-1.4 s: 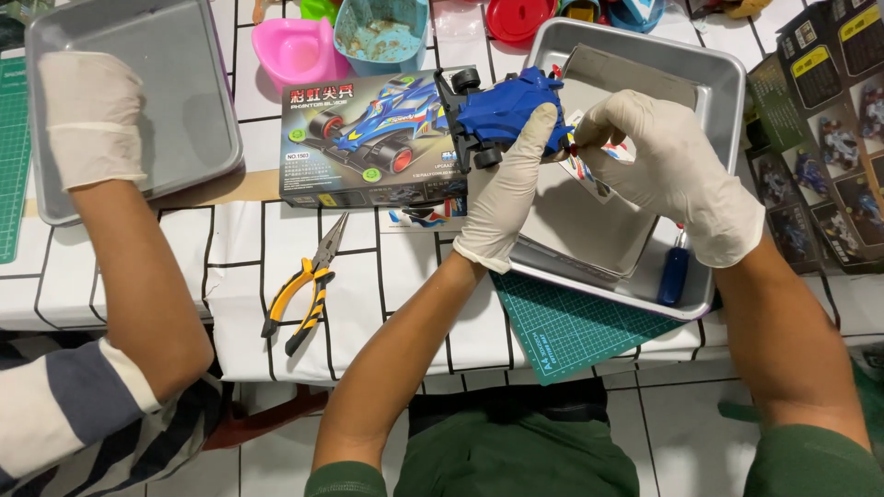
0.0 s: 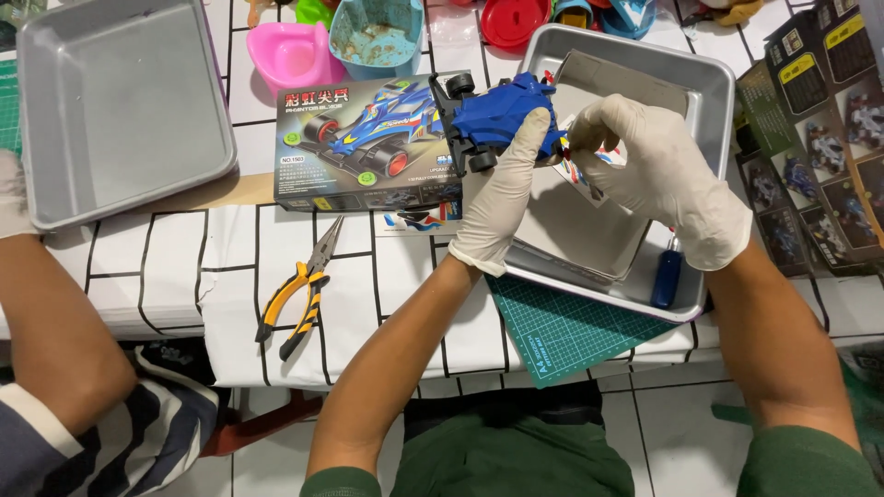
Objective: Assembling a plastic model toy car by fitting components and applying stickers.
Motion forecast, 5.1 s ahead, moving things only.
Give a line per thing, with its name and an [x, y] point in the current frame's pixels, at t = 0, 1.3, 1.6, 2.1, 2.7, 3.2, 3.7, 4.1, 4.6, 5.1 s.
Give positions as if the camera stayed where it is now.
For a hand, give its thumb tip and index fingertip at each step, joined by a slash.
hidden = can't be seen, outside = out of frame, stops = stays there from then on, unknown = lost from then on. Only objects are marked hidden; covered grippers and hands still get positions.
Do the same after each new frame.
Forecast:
blue model toy car: [503, 119] [507, 120] [499, 116] [539, 116] [579, 149] [585, 162] [586, 163] [587, 164] [586, 163] [577, 156]
small red guide roller: hidden hidden hidden hidden hidden [631, 84] [631, 86] [632, 88] [635, 86] [611, 74]
left hand: [540, 112]/[538, 88] [564, 90]/[557, 85] [539, 107]/[532, 83] [578, 128]/[559, 103] [591, 142]/[586, 154] [600, 154]/[587, 160] [601, 156]/[593, 154] [604, 158]/[598, 156] [599, 154]/[593, 154] [586, 143]/[580, 145]
right hand: [585, 155]/[575, 136] [577, 164]/[574, 132] [608, 122]/[609, 76] [648, 119]/[644, 121] [676, 63]/[652, 63] [628, 85]/[636, 70] [632, 88]/[634, 69] [638, 87]/[630, 71] [644, 82]/[638, 54] [660, 126]/[653, 121]

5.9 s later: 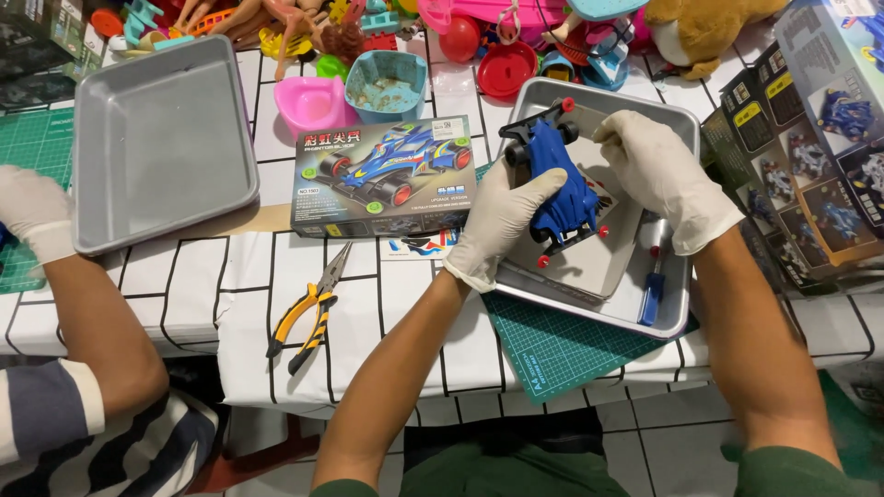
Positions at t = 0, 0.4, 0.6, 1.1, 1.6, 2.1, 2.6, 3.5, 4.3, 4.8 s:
blue model toy car: [555, 179] [558, 180] [560, 180] [581, 201] stops
small red guide roller: [568, 104] [555, 102] [553, 105] [587, 125] [595, 131] stops
left hand: [572, 170]/[554, 148] [581, 177]/[553, 151] [575, 184]/[548, 155] [593, 208]/[586, 174] [599, 215]/[594, 173] [597, 213]/[587, 161] [600, 216]/[583, 132] [595, 219]/[583, 132] [591, 218]/[578, 141] [590, 220]/[575, 131]
right hand: [612, 150]/[604, 135] [602, 173]/[590, 164] [598, 161]/[594, 139] [614, 129]/[636, 102] [606, 126]/[627, 108] [602, 130]/[610, 116] [606, 127]/[618, 114] [611, 127]/[611, 119] [604, 123]/[605, 117] [604, 125]/[602, 123]

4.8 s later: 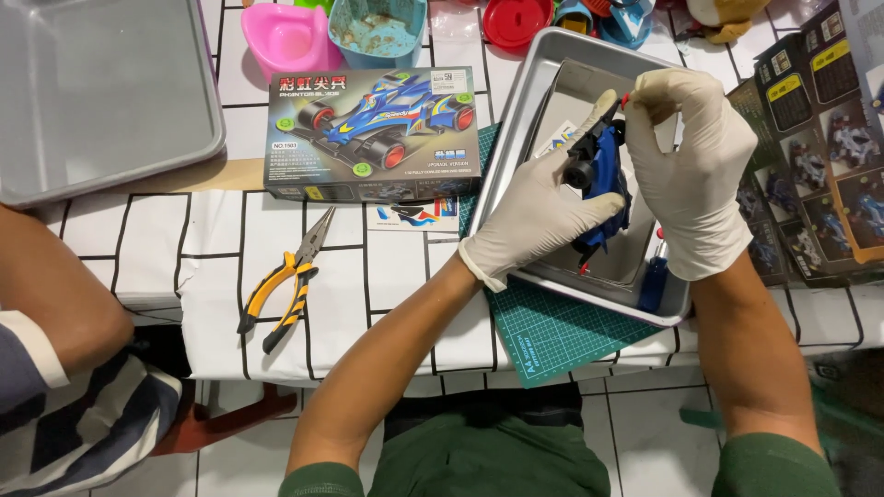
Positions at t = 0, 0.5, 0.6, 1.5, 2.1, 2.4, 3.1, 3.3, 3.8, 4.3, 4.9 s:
blue model toy car: [601, 179] [602, 179] [602, 178] [605, 183] [603, 185] [604, 181] [604, 184] [602, 185] [604, 185] [602, 173] [543, 131]
small red guide roller: [624, 101] [628, 99] [628, 100] [632, 102] [631, 105] [630, 101] [632, 102] [631, 102] [631, 103] [618, 89] [603, 72]
left hand: [614, 200]/[605, 94] [614, 199]/[612, 105] [616, 200]/[613, 97] [619, 202]/[615, 102] [616, 206]/[620, 134] [622, 199]/[616, 99] [627, 197]/[616, 109] [624, 199]/[618, 121] [626, 198]/[619, 105] [619, 184]/[603, 145] [550, 118]/[537, 95]
right hand: [643, 90]/[645, 87] [652, 89]/[645, 84] [649, 91]/[644, 84] [658, 97]/[653, 87] [660, 98]/[645, 94] [656, 86]/[660, 79] [653, 91]/[659, 80] [653, 95]/[657, 83] [656, 90]/[651, 83] [690, 69]/[691, 48] [616, 158]/[613, 146]

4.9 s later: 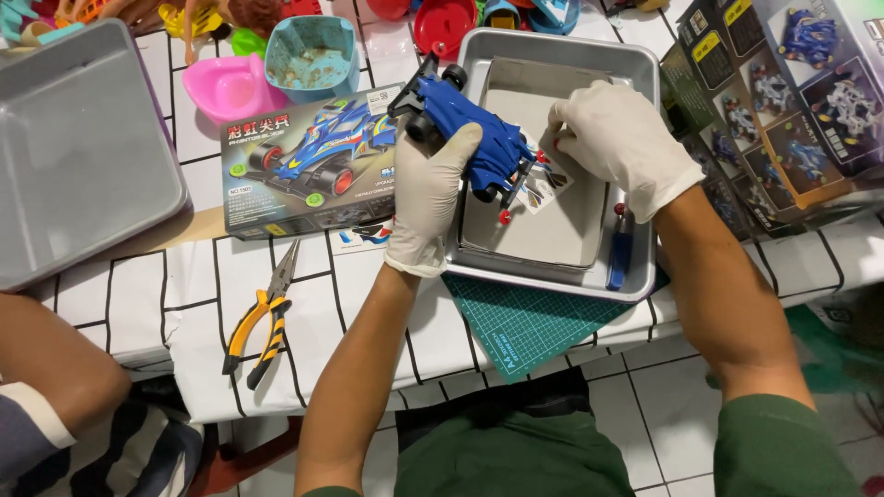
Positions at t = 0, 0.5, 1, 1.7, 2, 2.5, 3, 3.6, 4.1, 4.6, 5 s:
blue model toy car: [472, 135] [497, 147] [540, 211] [534, 218] [535, 219] [536, 214] [525, 185] [523, 190] [521, 191] [521, 192] [521, 199]
small red guide roller: [513, 71] [498, 59] hidden hidden hidden [587, 161] [552, 119] [549, 127] [547, 130] [550, 133] [549, 138]
small red guide roller: hidden hidden [536, 118] [520, 137] [522, 140] [519, 135] [480, 116] [484, 119] stops
left hand: [474, 122]/[461, 101] [509, 122]/[487, 100] [544, 191]/[546, 163] [545, 198]/[553, 154] [547, 202]/[554, 167] [544, 193]/[549, 143] [519, 162]/[519, 148] [518, 169]/[518, 159] [516, 171]/[518, 163] [518, 173]/[524, 161] [518, 177]/[521, 168]
right hand: [564, 144]/[561, 132] [574, 128]/[572, 126] [535, 120]/[536, 101] [529, 133]/[517, 129] [526, 134]/[522, 132] [536, 115]/[521, 112] [601, 92]/[603, 108] [592, 101]/[590, 94] [615, 91]/[599, 100] [612, 101]/[598, 104] [615, 88]/[620, 83]

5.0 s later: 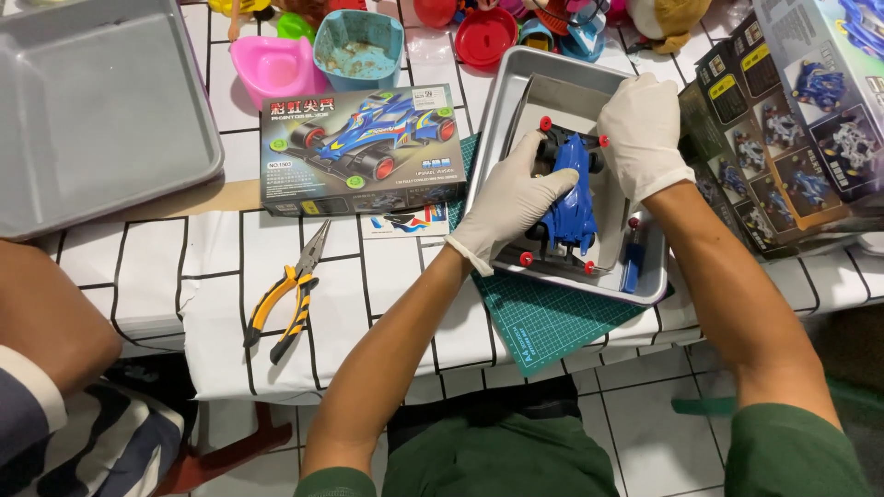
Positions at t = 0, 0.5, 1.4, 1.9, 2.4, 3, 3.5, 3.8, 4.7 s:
blue model toy car: [569, 195] [569, 195] [556, 168] [560, 171] [563, 173] [564, 187] stops
small red guide roller: [604, 141] [604, 142] [590, 106] [593, 109] [594, 109] [600, 124] stops
small red guide roller: [546, 123] [546, 123] [520, 102] [523, 105] [531, 103] [549, 116] [551, 119] stops
left hand: [571, 172]/[570, 166] [573, 173]/[572, 165] [556, 142]/[554, 118] [561, 144]/[556, 126] [558, 140]/[548, 91] [564, 159]/[559, 105] stops
right hand: [634, 114]/[637, 111] [632, 112]/[626, 115] [579, 145]/[589, 149] [571, 151]/[583, 144] [626, 83]/[630, 77] [560, 104]/[558, 105] stops

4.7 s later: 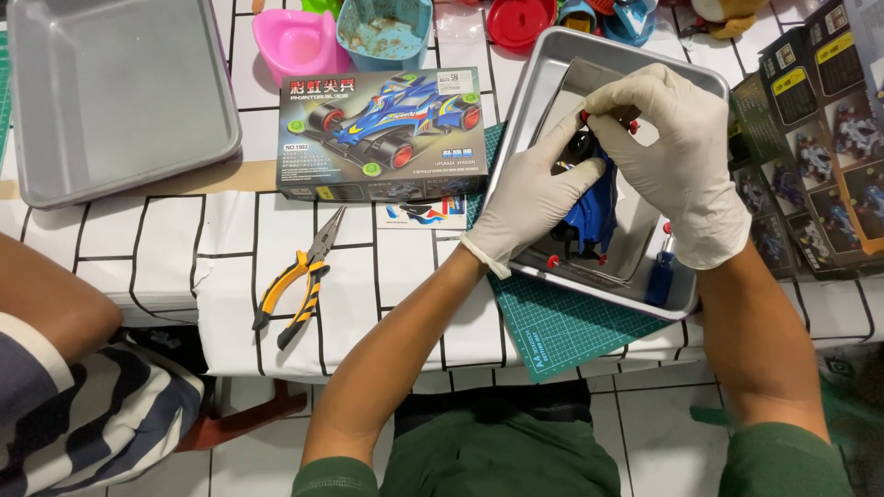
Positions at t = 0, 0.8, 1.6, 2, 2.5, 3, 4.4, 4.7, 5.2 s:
blue model toy car: [588, 193] [588, 196] [590, 194] [589, 194] [590, 197] [590, 196] [593, 199] [593, 203] [595, 167]
small red guide roller: [634, 126] [634, 128] [636, 129] [634, 130] [639, 134] [638, 130] [648, 133] [647, 123] [646, 106]
small red guide roller: [583, 116] [590, 118] [593, 115] [592, 117] [596, 121] [592, 117] [594, 118] [593, 121] [576, 93]
left hand: [599, 160]/[594, 99] [597, 165]/[593, 104] [602, 162]/[604, 116] [601, 163]/[600, 101] [603, 168]/[609, 119] [601, 166]/[605, 116] [604, 166]/[610, 121] [606, 168]/[611, 127] [601, 138]/[589, 118]
right hand: [596, 103]/[594, 103] [605, 107]/[598, 107] [604, 104]/[607, 97] [609, 103]/[607, 97] [615, 113]/[605, 105] [610, 106]/[605, 95] [620, 110]/[615, 78] [616, 115]/[605, 92] [679, 61]/[676, 46]

